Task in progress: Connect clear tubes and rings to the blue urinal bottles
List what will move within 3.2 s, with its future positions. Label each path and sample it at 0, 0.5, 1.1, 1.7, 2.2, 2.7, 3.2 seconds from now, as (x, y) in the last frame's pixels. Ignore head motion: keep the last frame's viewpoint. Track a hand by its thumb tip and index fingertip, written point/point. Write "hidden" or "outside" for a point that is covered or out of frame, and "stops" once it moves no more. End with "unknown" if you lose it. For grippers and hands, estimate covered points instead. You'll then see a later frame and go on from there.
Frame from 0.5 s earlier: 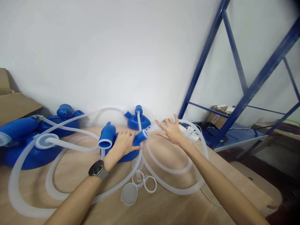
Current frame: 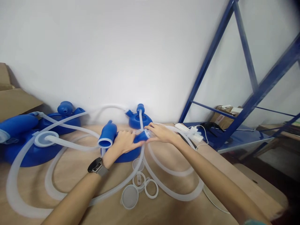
long clear corrugated tube: (174, 195) (175, 197) (177, 200) (176, 211) (173, 208) (172, 205) (173, 204)
left hand: (143, 141)/(137, 133) (136, 129)/(133, 129) (135, 129)/(133, 133) (135, 132)/(133, 137) (136, 134)/(136, 134) (136, 135)/(138, 135) (136, 137)/(137, 135)
right hand: (145, 142)/(143, 129) (146, 142)/(142, 129) (143, 143)/(143, 130) (141, 142)/(142, 129) (136, 134)/(145, 135) (138, 134)/(138, 133) (138, 133)/(138, 126)

